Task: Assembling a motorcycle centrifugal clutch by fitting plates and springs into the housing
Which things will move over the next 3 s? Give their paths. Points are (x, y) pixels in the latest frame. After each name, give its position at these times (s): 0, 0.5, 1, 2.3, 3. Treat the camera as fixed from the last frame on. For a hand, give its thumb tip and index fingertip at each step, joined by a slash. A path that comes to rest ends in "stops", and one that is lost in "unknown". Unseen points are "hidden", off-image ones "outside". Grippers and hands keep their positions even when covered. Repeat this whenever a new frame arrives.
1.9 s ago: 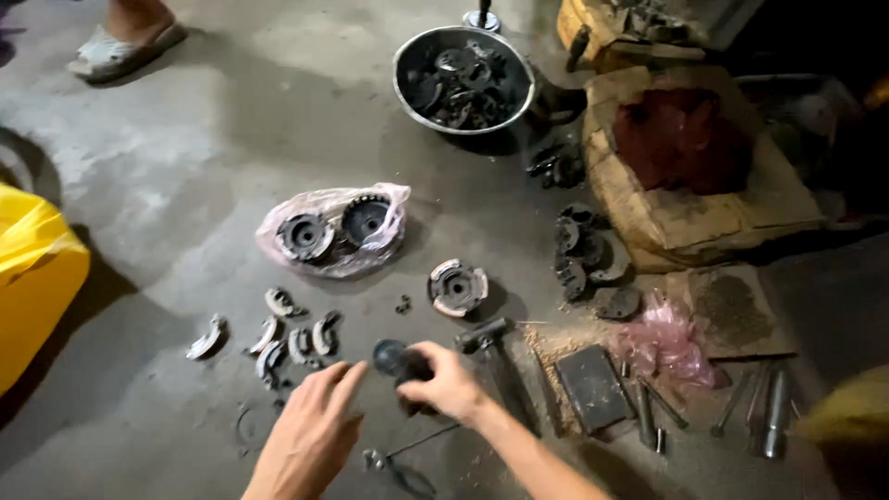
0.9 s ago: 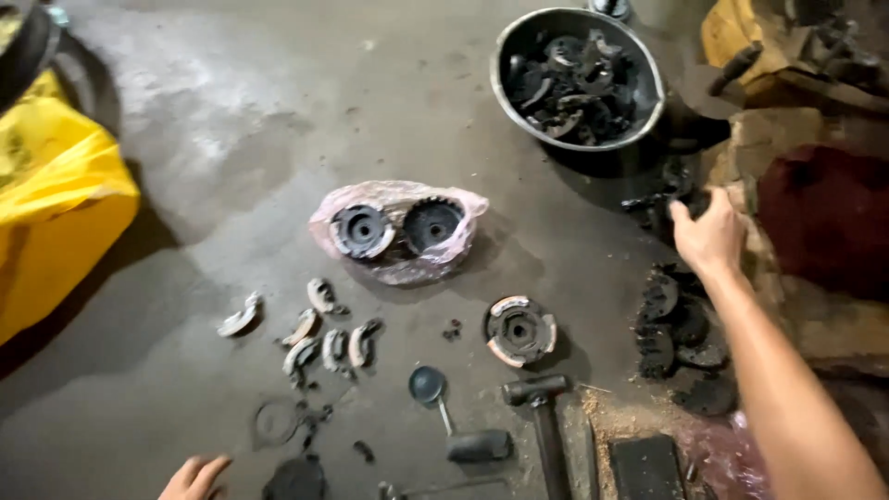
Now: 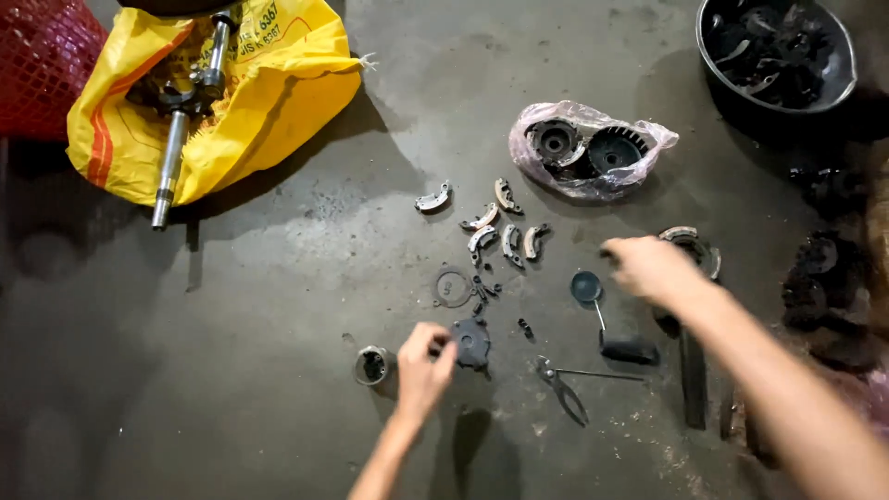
round black clutch backing plate: (471, 343) (471, 343) (488, 363) (470, 277) (393, 252)
curved clutch shoe: (481, 243) (481, 243) (481, 243) (535, 327) (523, 340)
left hand: (458, 346)/(452, 342) (462, 408)/(460, 399) (474, 363)/(472, 358) (499, 352)/(490, 322) (510, 335)/(516, 343)
right hand: (620, 276)/(610, 252) (510, 387)/(510, 369) (493, 404)/(496, 397) (549, 316)/(545, 324) (514, 315)/(512, 302)

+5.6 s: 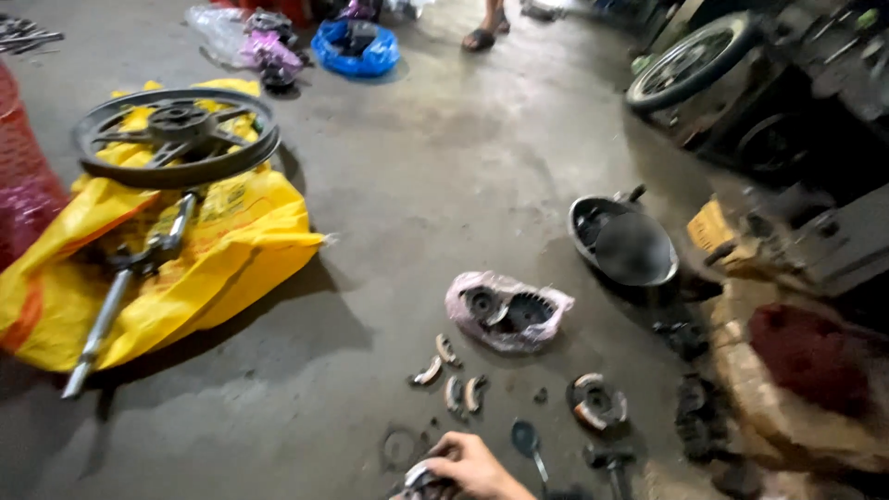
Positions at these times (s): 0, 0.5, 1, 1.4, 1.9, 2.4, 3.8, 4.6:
curved clutch shoe: (425, 472) outside outside outside outside outside outside (390, 484)
curved clutch shoe: (428, 371) (428, 371) (428, 371) (428, 371) (431, 406) outside outside outside
right hand: (432, 465)/(431, 461) outside outside outside (440, 418)/(437, 412) outside outside outside

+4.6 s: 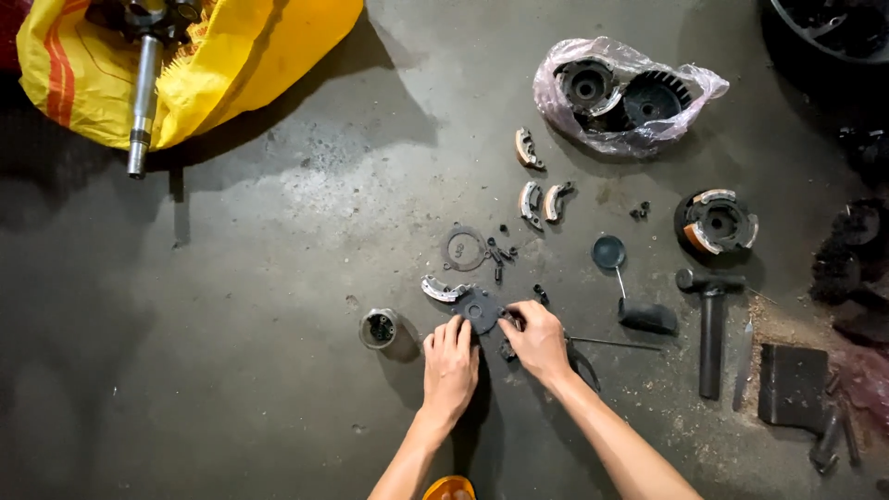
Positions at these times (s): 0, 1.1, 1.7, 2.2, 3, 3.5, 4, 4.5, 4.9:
round black clutch backing plate: (476, 311) (473, 284) (481, 271) (481, 271) (480, 284) (482, 288) (476, 280) (486, 280) (487, 284)
small jar of black parts: (379, 328) (379, 328) (379, 328) (377, 299) (409, 207) stops
curved clutch shoe: (511, 336) (497, 121) stops
curved clutch shoe: (529, 203) (529, 152) (495, 295) (526, 291) (520, 302) (527, 303) stops
left hand: (474, 350)/(467, 320) (464, 334)/(462, 304) (480, 322)/(482, 331) (423, 323)/(388, 278) (475, 317)/(460, 284) (474, 310)/(471, 290) (494, 296)/(493, 295) (472, 316)/(466, 292) (472, 321)/(468, 294)
right hand: (504, 323)/(509, 310) (514, 190)/(531, 180) (510, 314)/(506, 312) (515, 293)/(513, 279) (501, 301)/(499, 296) (525, 238)/(524, 236) (504, 301)/(500, 286) (506, 275)/(505, 263) (505, 279)/(504, 254)

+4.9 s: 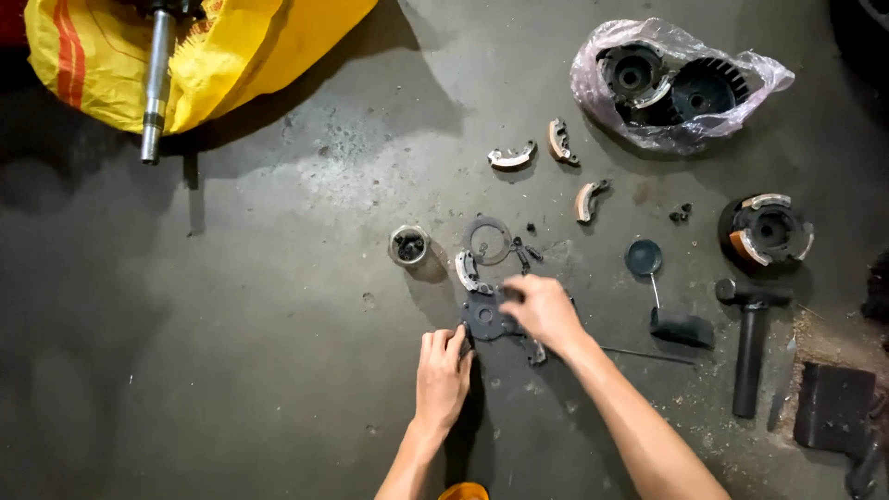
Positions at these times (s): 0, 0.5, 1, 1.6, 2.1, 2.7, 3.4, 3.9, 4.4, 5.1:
round black clutch backing plate: (486, 315) (480, 314) (482, 303) (489, 311) (499, 303) (498, 297) (497, 312) (486, 322) (477, 326) (480, 327)
curved clutch shoe: hidden hidden hidden (473, 330) (478, 327) (477, 326) (460, 330) (453, 319) stops
curved clutch shoe: (536, 349) (536, 349) (536, 349) (536, 349) (536, 349) hidden hidden (529, 360) (517, 360) (492, 360)
left hand: (469, 356)/(465, 327) (471, 340)/(468, 319) (503, 328)/(499, 323) (475, 349)/(471, 330) (475, 350)/(471, 331) (481, 346)/(474, 329) (436, 335)/(440, 303) (464, 331)/(442, 300) (458, 335)/(445, 304) (481, 363)/(458, 323)
right hand: (506, 310)/(505, 283) (513, 273)/(506, 255) (505, 341)/(500, 317) (485, 300)/(481, 290) (521, 238)/(522, 224) (511, 332)/(508, 323) (504, 346)/(498, 340) (523, 329)/(541, 325) (511, 350)/(516, 338) (505, 340)/(507, 329)

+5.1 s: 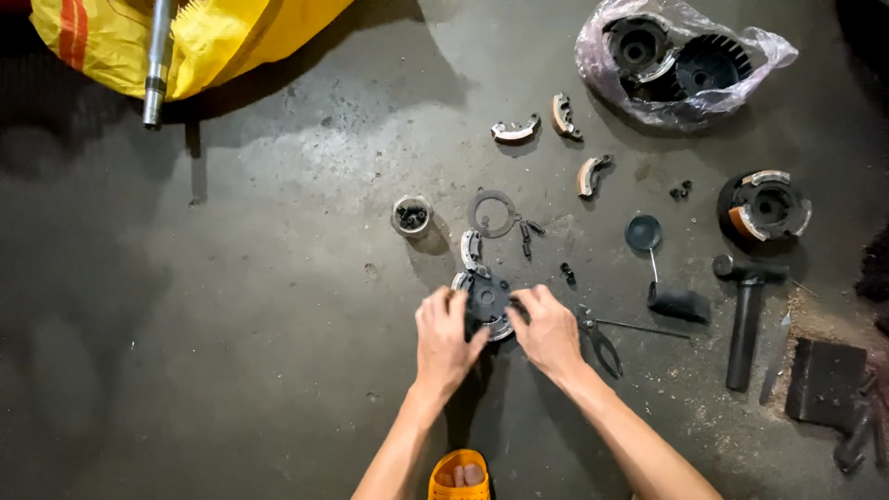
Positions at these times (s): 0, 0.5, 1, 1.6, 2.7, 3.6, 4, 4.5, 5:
round black clutch backing plate: (486, 297) (490, 298) (492, 309) (499, 323) (496, 315) (499, 299) (498, 308) (501, 301) (507, 270)
curved clutch shoe: (461, 286) (463, 293) (464, 299) (476, 305) (475, 295) (475, 288) (477, 293) (483, 287) (483, 281)
curved clutch shoe: (471, 250) (471, 250) (471, 250) (500, 282) (512, 290) (523, 276) (518, 286) hidden hidden
curved clutch shoe: (500, 328) (501, 337) (506, 339) (509, 353) (507, 343) (508, 327) (506, 335) (502, 327) (499, 338)
left hand: (486, 332)/(466, 292) (499, 351)/(491, 334) (499, 363)/(466, 300) (500, 363)/(471, 299) (494, 356)/(468, 292) (495, 337)/(469, 279) (493, 344)/(471, 284) (489, 344)/(474, 282) (468, 328)/(455, 293)
right hand: (510, 310)/(512, 300) (504, 320)/(500, 315) (529, 294)/(525, 287) (517, 272)/(505, 257) (528, 299)/(543, 307) (529, 291)/(534, 282) (523, 297)/(536, 304) (510, 322)/(509, 261) (502, 304)/(501, 238)

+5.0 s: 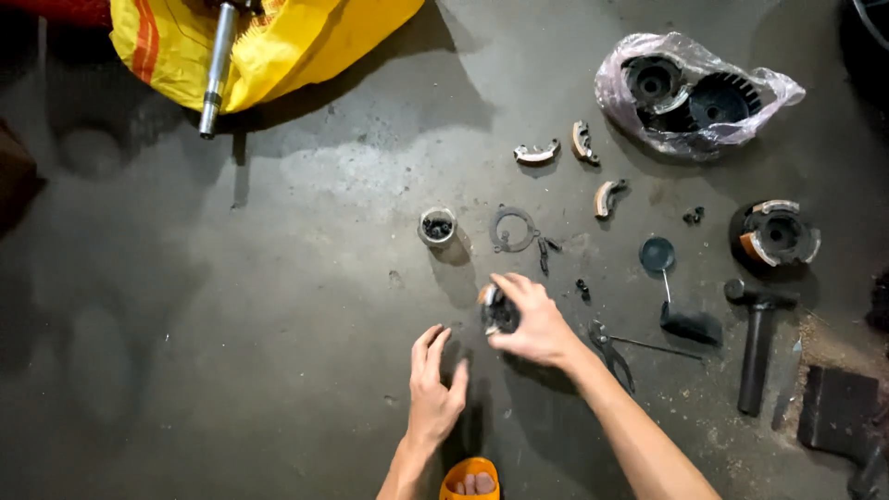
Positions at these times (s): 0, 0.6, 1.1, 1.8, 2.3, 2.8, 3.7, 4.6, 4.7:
round black clutch backing plate: (500, 310) (499, 352) (510, 349) (506, 353) (465, 305) (476, 297) (458, 297) (466, 307) (468, 307)
curved clutch shoe: (476, 321) (471, 311) (485, 310) (482, 315) (472, 289) (464, 270) (443, 277) (451, 287) (454, 287)
curved clutch shoe: hidden (544, 345) (554, 342) (550, 346) hidden hidden (482, 293) (490, 300) (492, 300)
curved clutch shoe: (492, 375) (484, 391) (494, 388) (491, 390) (472, 347) (459, 316) (445, 320) (473, 333) (475, 333)
small black clutch spring: (545, 262) (545, 262) (545, 262) (545, 262) (545, 262) (545, 262) (454, 320) hidden hidden
left hand: (463, 367)/(450, 332) (503, 404)/(454, 293) (508, 395)/(480, 303) (506, 400)/(475, 308) (447, 359)/(434, 309) (446, 364)/(441, 329) (465, 358)/(463, 330) (468, 331)/(467, 330) (469, 333)/(468, 332)
right hand: (497, 343)/(495, 279) (555, 322)/(519, 316) (559, 322)/(519, 312) (558, 327)/(528, 323) (448, 333)/(456, 273) (475, 314)/(486, 272) (490, 344)/(485, 332) (494, 318)/(495, 304) (487, 319)/(498, 301)

